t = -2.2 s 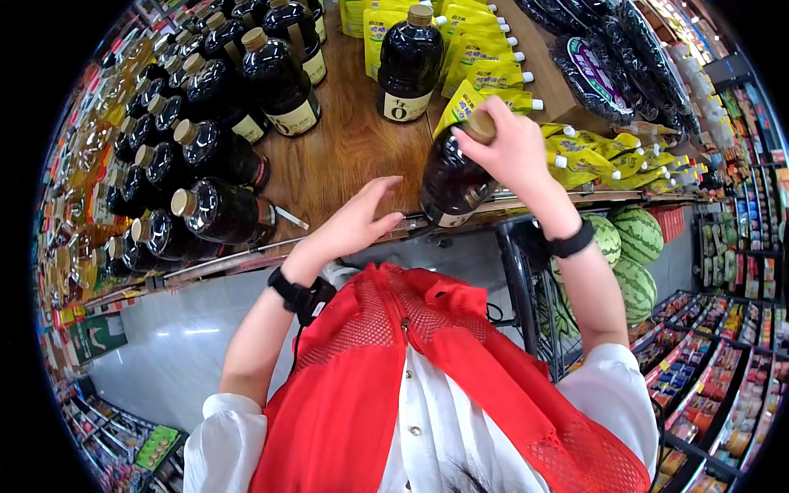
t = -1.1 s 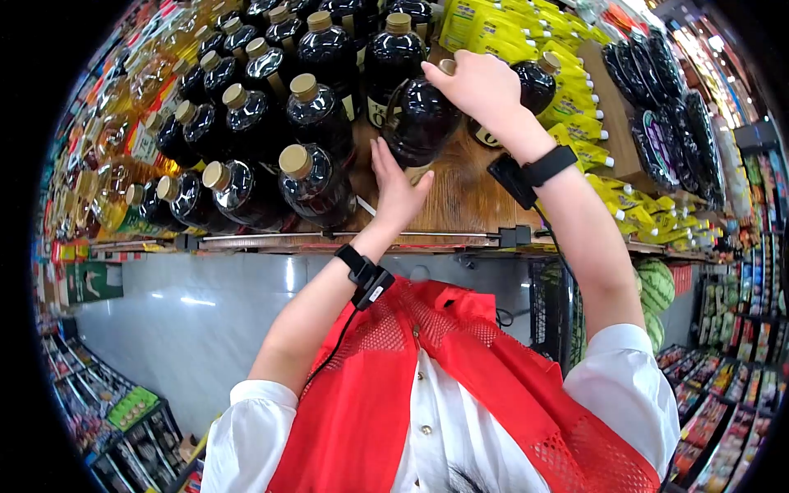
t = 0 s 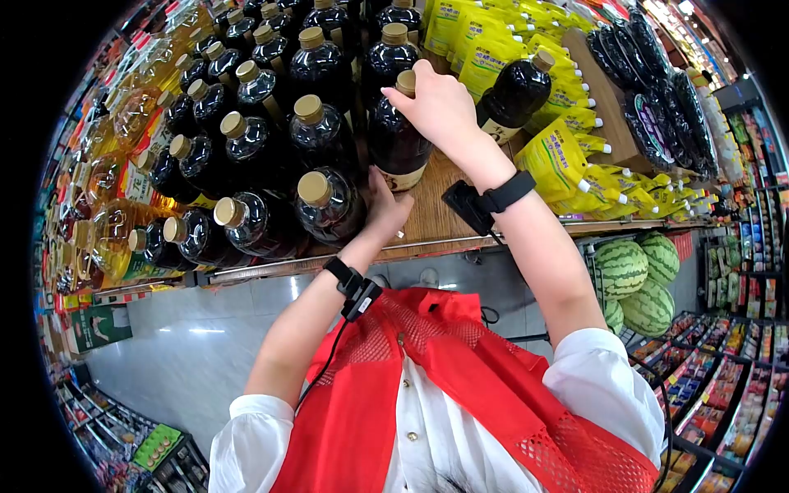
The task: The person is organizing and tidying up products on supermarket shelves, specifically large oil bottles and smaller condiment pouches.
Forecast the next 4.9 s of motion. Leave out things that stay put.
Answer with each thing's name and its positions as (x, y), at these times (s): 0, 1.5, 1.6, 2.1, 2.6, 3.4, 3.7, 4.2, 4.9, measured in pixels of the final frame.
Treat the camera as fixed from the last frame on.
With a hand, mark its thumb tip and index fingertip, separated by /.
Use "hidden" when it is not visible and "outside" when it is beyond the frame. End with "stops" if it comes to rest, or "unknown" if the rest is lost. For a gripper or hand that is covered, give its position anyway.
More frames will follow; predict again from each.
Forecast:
large dark bottle with gold cap: (513, 99) (518, 128) (516, 135) (443, 198) (401, 206) (407, 200) stops
yellow spouted seasoning pouch: (554, 161) (554, 161) (554, 161) (554, 161) (554, 161) (556, 166) (553, 168) (515, 189) (504, 217)
left hand: (410, 193)/(369, 162) (377, 320)/(362, 305) (376, 316)/(362, 300) (321, 331)/(312, 313) (276, 331)/(271, 314) (359, 313)/(360, 292) (493, 258)/(500, 224) (495, 196)/(491, 185) (513, 223)/(509, 225)
right hand: (387, 90)/(423, 79) (519, 109)/(529, 93) (512, 116)/(523, 100) (446, 155)/(461, 145) (386, 171)/(408, 152) (571, 176)/(589, 162) (557, 164)/(563, 171) (573, 196)/(563, 195) (530, 216)/(519, 214)

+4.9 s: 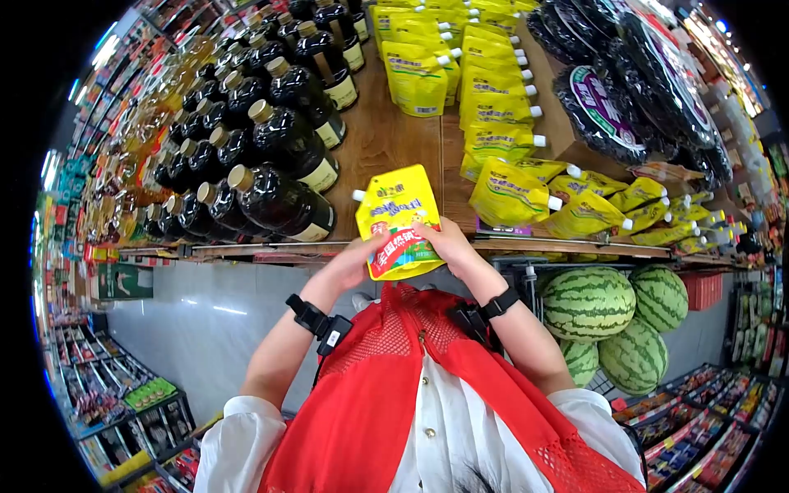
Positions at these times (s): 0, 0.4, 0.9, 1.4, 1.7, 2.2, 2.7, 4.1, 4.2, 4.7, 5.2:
yellow spouted seasoning pouch: (399, 223) (380, 181) (380, 202) (388, 225) (369, 253) (355, 247) (358, 236) (364, 237) (368, 242) (365, 199) (385, 200)
left hand: (386, 227)/(398, 231) (368, 216)/(366, 206) (360, 224)/(355, 214) (371, 243)/(383, 229) (352, 268)/(365, 251) (335, 263)/(337, 237) (327, 246)/(346, 225) (338, 258)/(355, 236) (332, 263)/(352, 242) (320, 253)/(317, 207) (360, 204)/(354, 183)
right hand: (412, 221)/(411, 220) (394, 201)/(396, 190) (399, 210)/(403, 205) (397, 231)/(415, 229) (372, 268)/(392, 258) (362, 269)/(377, 257) (374, 245)/(389, 247) (395, 260)/(409, 238) (385, 270)/(405, 242) (408, 209)/(405, 202) (405, 203)/(414, 189)

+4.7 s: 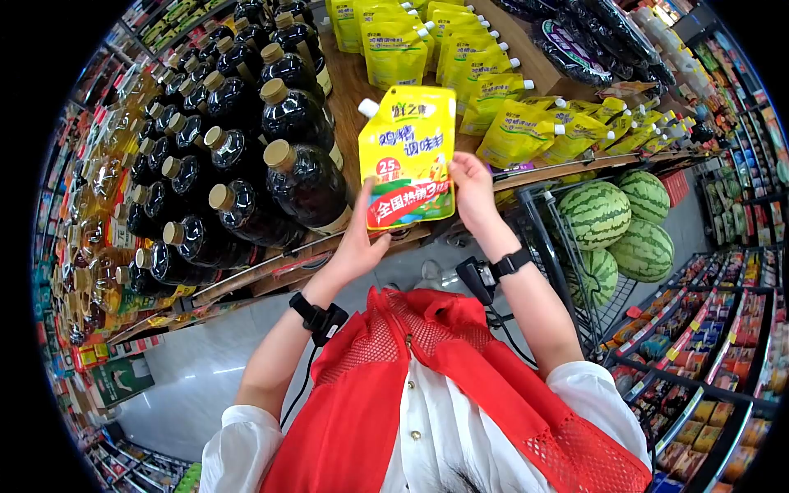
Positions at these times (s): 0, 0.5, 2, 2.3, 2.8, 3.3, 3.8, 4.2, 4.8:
yellow spouted seasoning pouch: (409, 158) (412, 164) (403, 184) stops
yellow spouted seasoning pouch: (518, 136) (518, 136) (513, 139) (531, 132) (448, 217) (469, 245) (494, 153) (490, 161) (483, 157)
left hand: (379, 224)/(368, 174) (388, 174)/(375, 156) (367, 239)/(352, 199) (390, 250)/(396, 208) (441, 227)/(437, 210) (468, 233)/(472, 239) (475, 160)/(457, 142) (479, 151)/(486, 136) (447, 157)/(445, 134)
right hand: (449, 159)/(444, 154) (432, 161)/(435, 147) (538, 123)/(545, 118) (574, 121)/(578, 132) (512, 210)/(507, 197) (491, 232)/(487, 229) (529, 140)/(521, 130) (509, 137)/(507, 135) (513, 134)/(512, 117)

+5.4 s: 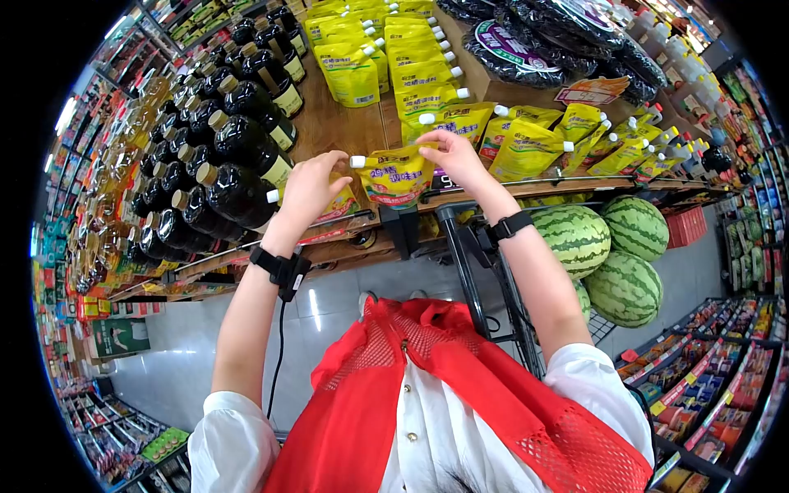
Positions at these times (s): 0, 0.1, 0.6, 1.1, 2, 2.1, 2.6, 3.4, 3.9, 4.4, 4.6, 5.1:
yellow spouted seasoning pouch: (528, 152) (528, 152) (525, 143) (484, 184) (474, 157) (464, 167) (471, 161) stops
shopping cart with watermelons: (562, 271) (562, 271) (562, 271) (562, 271) (562, 271) (562, 271) (571, 276) (551, 295) (524, 305) (495, 316) (488, 320) (488, 324)
left hand: (345, 174)/(343, 155) (349, 175)/(347, 153) (388, 176)/(392, 153) (476, 198)/(466, 169) (372, 219)/(370, 193) (372, 227)/(371, 204) (445, 269)/(478, 249) (454, 272)/(453, 263) (410, 284)/(412, 277) (361, 309)/(366, 301) (352, 317)/(356, 308) (363, 321)/(363, 318)
right hand: (421, 148)/(418, 138) (436, 143)/(433, 122) (543, 134)/(551, 128) (530, 136)/(520, 120) (488, 135)/(485, 135) (477, 146)/(478, 147) (494, 192)/(501, 159) (490, 386)/(494, 388) (451, 399)/(455, 402) (405, 416)/(415, 421) (385, 424)/(394, 431) (394, 430)/(402, 433)

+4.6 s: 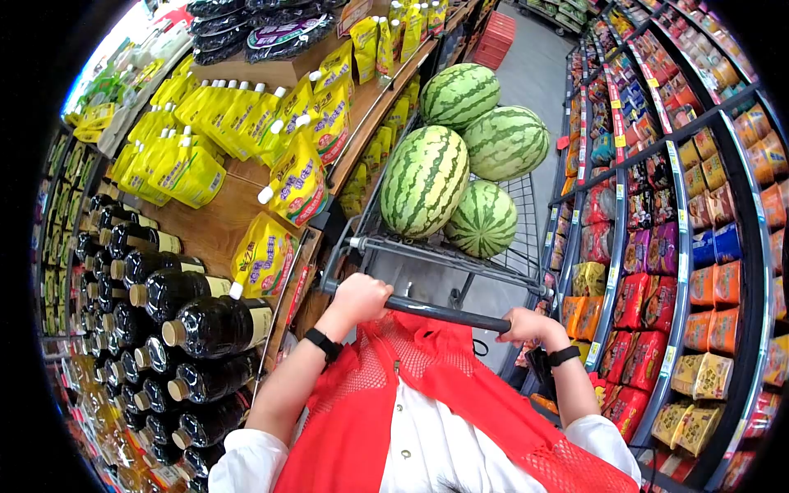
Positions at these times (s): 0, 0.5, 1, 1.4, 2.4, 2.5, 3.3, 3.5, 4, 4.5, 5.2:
shopping cart with watermelons: (456, 207) (474, 219) (516, 249) (523, 273) (499, 357) (494, 362) (488, 348) (491, 334) (531, 280) (555, 245) (564, 204)
left hand: (384, 305)/(378, 296) (393, 297)/(390, 296) (450, 330)/(446, 327) (473, 364)/(467, 366) (412, 429)/(411, 428) (407, 433)/(406, 432) (412, 417)/(413, 415) (418, 399)/(420, 395) (470, 338)/(470, 335) (522, 308)/(538, 285) (361, 440)/(347, 428)
right hand: (498, 338)/(508, 335) (507, 334)/(513, 330) (555, 333)/(556, 328) (566, 358)/(568, 352) (510, 447)/(511, 439) (504, 453)/(506, 446) (507, 443)/(514, 435) (513, 432)/(520, 423) (554, 373)/(560, 368) (594, 319)/(596, 315) (610, 272)/(613, 266)

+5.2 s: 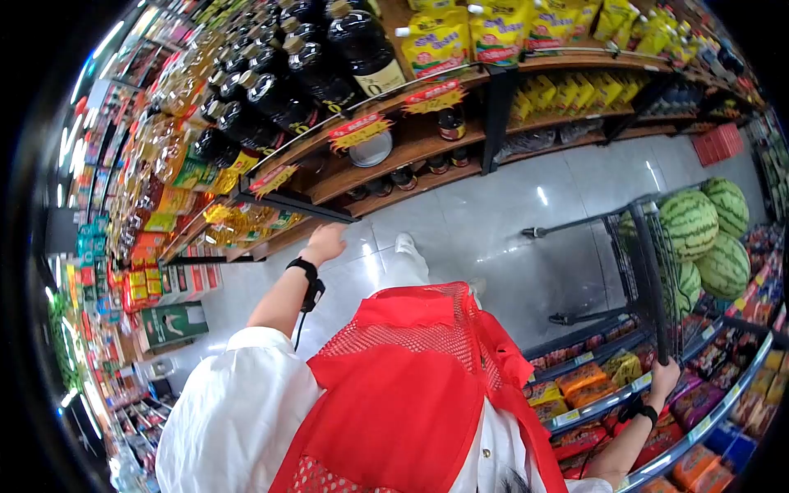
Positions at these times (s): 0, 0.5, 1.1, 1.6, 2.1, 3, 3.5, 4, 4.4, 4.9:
shopping cart with watermelons: (672, 261) (685, 260) (691, 234) (709, 90) stops
yellow spouted seasoning pouch: hidden (623, 32) (623, 32) (623, 32) (626, 30) (641, 18) (634, 49) (612, 37) (594, 35) (599, 33)
left hand: (343, 241)/(346, 224) (337, 292)/(338, 285) (430, 138)/(434, 131) (600, 63)/(610, 64) (634, 33)/(635, 34) (640, 20)/(632, 16) (626, 10)/(629, 26) (623, 34)/(612, 29) (593, 21)/(585, 21) (604, 8)/(605, 3)
right hand: (657, 352)/(662, 354) (669, 340)/(681, 336) (665, 317)/(680, 317) (698, 190)/(697, 194) (639, 25)/(632, 14) outside (645, 21)/(636, 29) (636, 27)/(627, 28) (616, 25)/(613, 25) (609, 28)/(608, 30)

